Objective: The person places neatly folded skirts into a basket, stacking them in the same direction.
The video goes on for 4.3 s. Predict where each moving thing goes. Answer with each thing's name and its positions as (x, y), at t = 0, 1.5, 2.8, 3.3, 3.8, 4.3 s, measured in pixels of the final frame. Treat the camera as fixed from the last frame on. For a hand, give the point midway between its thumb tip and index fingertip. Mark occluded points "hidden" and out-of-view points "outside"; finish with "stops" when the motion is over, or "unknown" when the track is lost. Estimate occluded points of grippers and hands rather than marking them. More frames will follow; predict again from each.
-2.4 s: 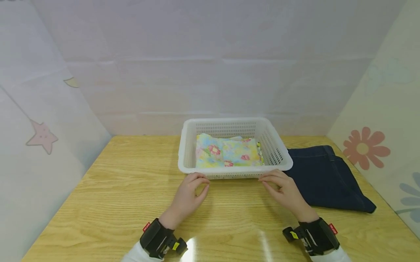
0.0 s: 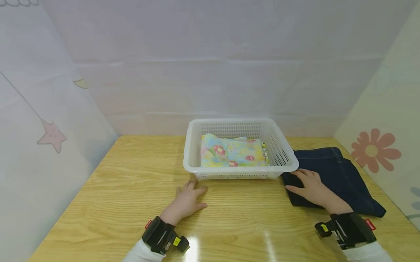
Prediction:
folded dark blue denim skirt: (329, 180) (331, 191) (331, 213) (327, 216) (323, 217) (306, 218)
right hand: (294, 181) (309, 187) (320, 216) (317, 219) (314, 221) (296, 225)

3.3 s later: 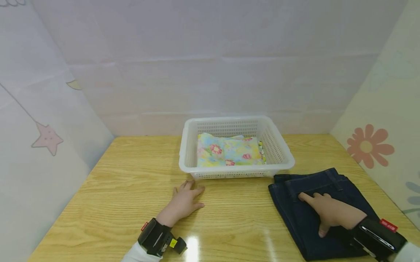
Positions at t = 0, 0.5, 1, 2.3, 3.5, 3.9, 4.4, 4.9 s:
folded dark blue denim skirt: (324, 213) (320, 214) (303, 215) (263, 218) (238, 218) stops
right hand: (314, 217) (311, 219) (293, 222) (251, 226) (221, 224) (218, 218) (255, 202) (274, 197)

